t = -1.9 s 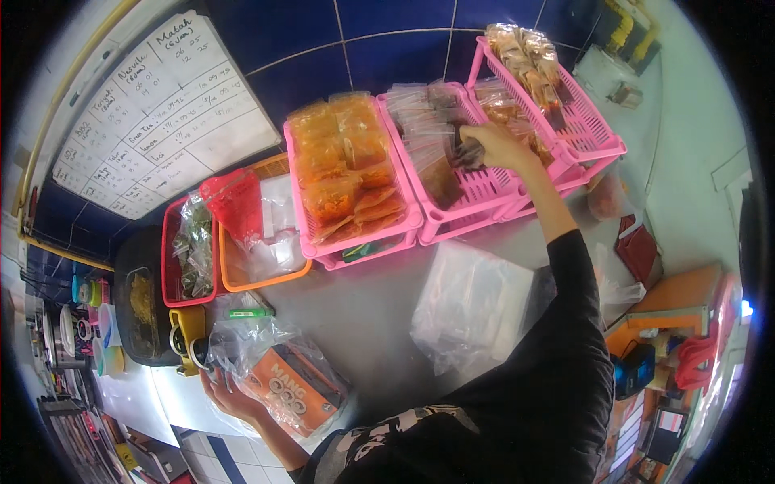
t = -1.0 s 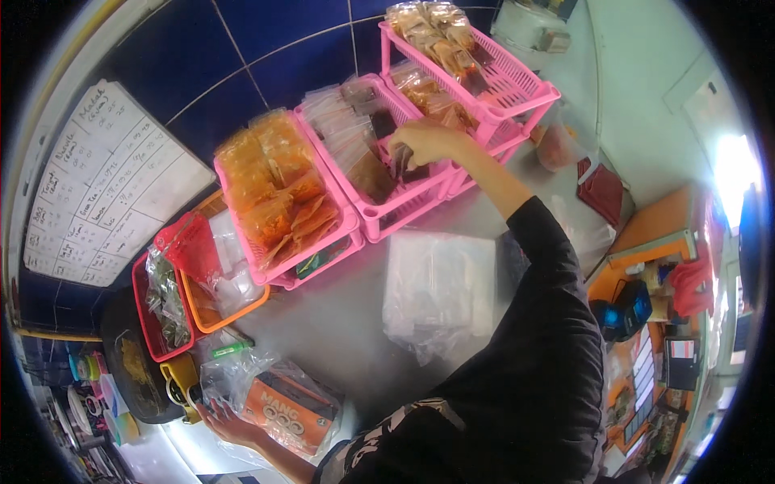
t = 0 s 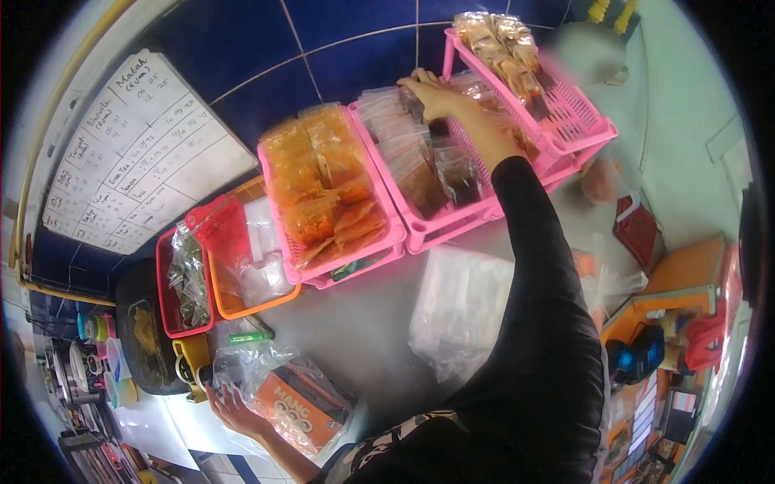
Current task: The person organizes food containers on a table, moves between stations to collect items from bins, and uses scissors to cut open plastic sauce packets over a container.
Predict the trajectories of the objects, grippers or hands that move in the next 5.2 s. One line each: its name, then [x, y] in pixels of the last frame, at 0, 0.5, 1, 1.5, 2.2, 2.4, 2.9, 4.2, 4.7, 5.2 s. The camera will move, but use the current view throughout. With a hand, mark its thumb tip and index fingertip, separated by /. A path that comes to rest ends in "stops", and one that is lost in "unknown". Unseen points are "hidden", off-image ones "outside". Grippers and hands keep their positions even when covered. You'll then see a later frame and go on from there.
small bunch of dark sauce sachets: [413, 99] [417, 104] [416, 105] [433, 116] [464, 145] [468, 157] hidden hidden hidden hidden
left hand: [213, 405]/[206, 389] [212, 402]/[204, 386] [212, 406]/[204, 390] [213, 418]/[206, 404] [214, 430]/[203, 416] [212, 447]/[201, 434] [212, 462]/[201, 448] [482, 348]/[473, 302] [564, 325]/[543, 284] [570, 138]/[556, 137]
right hand: [431, 115]/[404, 83] [431, 119]/[407, 90] [431, 119]/[407, 92] [445, 130]/[426, 112] [451, 131]/[449, 137] [456, 139]/[453, 145] [460, 134]/[452, 135] [648, 375]/[656, 375] [646, 308]/[650, 308] [650, 311]/[651, 313]

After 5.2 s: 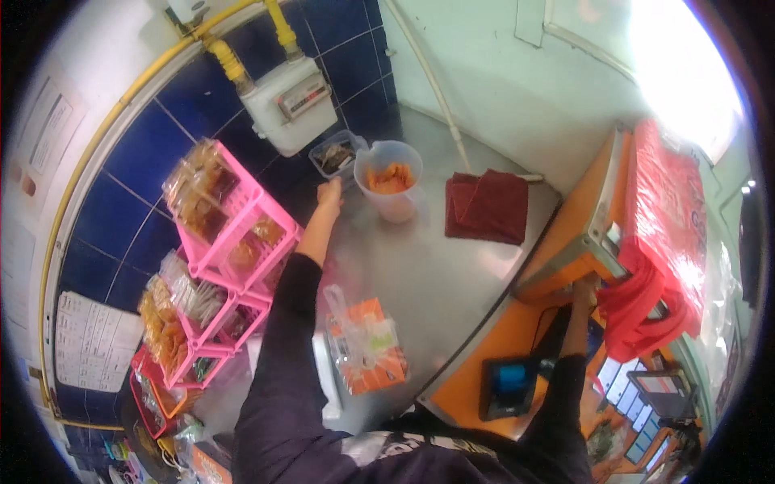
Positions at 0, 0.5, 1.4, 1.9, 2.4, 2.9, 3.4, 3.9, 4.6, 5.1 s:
blue-handled scissors: hidden hidden [419, 458] [436, 385] [400, 253] [393, 204] [363, 226] [322, 368] [257, 454] [192, 468]
clear square plastic container of sauce packets: [335, 156] [342, 180] [218, 409] [265, 450] [249, 455] [249, 447] [248, 455] stops
strip of dark sauce packets with white labels: hidden hidden hidden hidden hidden hidden hidden [263, 455] [223, 468] outside
left hand: [343, 177]/[338, 182] [335, 187]/[336, 189] [218, 440]/[210, 407] [270, 472]/[259, 458] [236, 464]/[240, 469] [252, 452]/[243, 447] [257, 452]/[241, 443] [256, 449]/[244, 443] [210, 461]/[205, 457] outside/[179, 472]
right hand: [580, 277]/[584, 277] [594, 353]/[612, 344] [424, 468]/[446, 438] [428, 373]/[427, 358] [393, 245]/[407, 234] [365, 196]/[373, 194] [357, 213]/[363, 208] [330, 382]/[339, 378] [254, 461]/[250, 443] [199, 474]/[183, 461]

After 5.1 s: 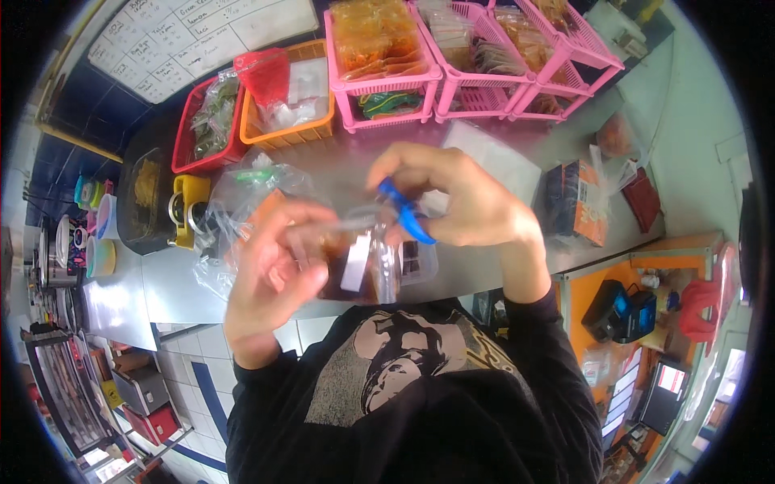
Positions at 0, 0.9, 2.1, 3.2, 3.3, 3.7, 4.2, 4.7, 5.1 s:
blue-handled scissors: [397, 208] [458, 289] [440, 280] [431, 284] [429, 285] [425, 285] [425, 286] [421, 285] [416, 284]
strip of dark sauce packets with white labels: [351, 260] [388, 267] [382, 267] [384, 270] [384, 272] [389, 275] stops
left hand: [321, 254]/[320, 210] [389, 266]/[385, 246] [382, 267]/[381, 247] [387, 273]/[387, 252] [388, 276]/[389, 255] [395, 283]/[396, 258] [394, 287]/[394, 257] [400, 292]/[402, 262] [400, 298]/[404, 263]
right hand: [398, 227]/[383, 184] [467, 302]/[459, 292] [440, 298]/[438, 277] [435, 301]/[434, 283] [433, 300]/[432, 284] [426, 299]/[430, 283] [427, 296]/[429, 284] [420, 297]/[423, 286] [415, 292]/[419, 286]

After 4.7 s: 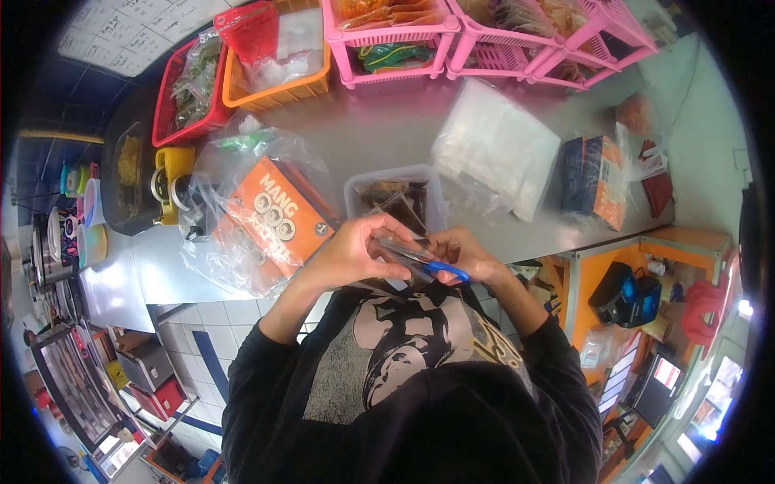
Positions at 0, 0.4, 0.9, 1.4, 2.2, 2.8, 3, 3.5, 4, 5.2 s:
blue-handled scissors: [430, 264] [426, 264] [472, 217] [457, 220] [480, 270] [472, 263] [469, 263] [458, 264] [452, 265] [469, 247]
strip of dark sauce packets with white labels: [397, 258] [399, 257] [398, 220] [407, 247] [396, 240] [399, 239] [403, 241] [408, 246] [409, 248] [400, 218]
left hand: [408, 275]/[410, 241] [408, 282]/[413, 241] [412, 237]/[405, 211] [386, 266]/[370, 224] [398, 252]/[399, 224] [397, 250]/[404, 223] [401, 254]/[409, 227] [408, 258]/[415, 229] [413, 263]/[420, 232] [409, 247]/[415, 197]
right hand: [429, 278]/[432, 264] [425, 274]/[428, 265] [487, 232]/[462, 219] [430, 233]/[447, 208] [484, 302]/[476, 265] [476, 295]/[473, 262] [472, 294]/[469, 262] [459, 289]/[459, 262] [456, 287]/[453, 261] [475, 271]/[462, 253]

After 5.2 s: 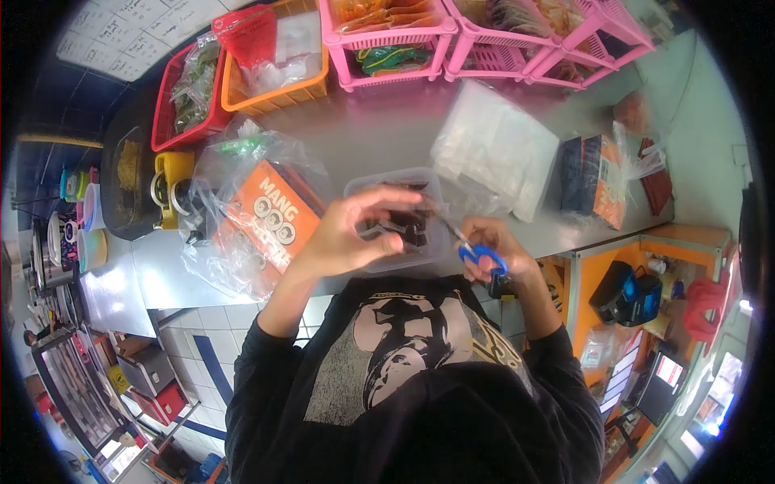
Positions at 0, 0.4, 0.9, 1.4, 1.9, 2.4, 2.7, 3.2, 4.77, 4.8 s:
blue-handled scissors: [469, 248] [467, 211] [464, 232] [476, 256] [467, 250] [461, 255] [458, 253] [452, 253] [461, 200] [464, 200]
strip of dark sauce packets with white labels: [400, 220] [429, 243] [393, 229] [393, 226] [393, 223] [397, 227] [405, 234] [408, 239] [418, 232] [418, 230]
left hand: [409, 249]/[415, 199] [428, 306]/[435, 281] [392, 220]/[380, 196] [394, 231]/[390, 196] [394, 232]/[393, 201] [398, 238]/[400, 207] [404, 249]/[407, 211] [405, 253]/[410, 214] [418, 296]/[422, 267] [415, 290]/[417, 259]
right hand: [475, 272]/[462, 255] [451, 214]/[456, 200] [445, 246]/[466, 217] [479, 285]/[473, 249] [475, 280]/[469, 247] [465, 282]/[464, 252] [464, 280]/[461, 251] [453, 275]/[455, 249] [442, 209]/[449, 193] [442, 210]/[451, 191]

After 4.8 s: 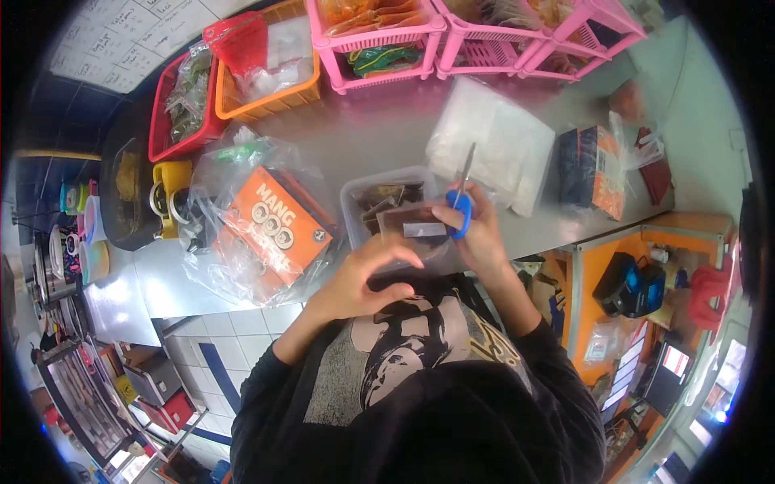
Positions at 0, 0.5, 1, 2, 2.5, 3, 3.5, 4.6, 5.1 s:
blue-handled scissors: [460, 197] [475, 245] [470, 251] [456, 251] [443, 257] [461, 260] [494, 233] [508, 235] [491, 231]
strip of dark sauce packets with white labels: [414, 230] [387, 217] [389, 230] [401, 232] [410, 240] hidden hidden hidden hidden
strip of brown sauce packets: hidden hidden hidden hidden hidden hidden hidden [423, 240] [386, 226]
left hand: [414, 290]/[414, 259] [386, 220]/[378, 191] [391, 236]/[389, 197] [405, 252]/[412, 214] [420, 262]/[426, 229] [409, 252]/[410, 216] [390, 218]/[390, 199] [390, 234]/[387, 224] [379, 232]/[369, 227]
right hand: [438, 209]/[447, 189] [463, 252]/[474, 223] [471, 281]/[467, 244] [457, 279]/[453, 250] [444, 281]/[447, 254] [461, 273]/[453, 251] [506, 244]/[490, 233] [521, 248]/[503, 231] [491, 246]/[490, 228]

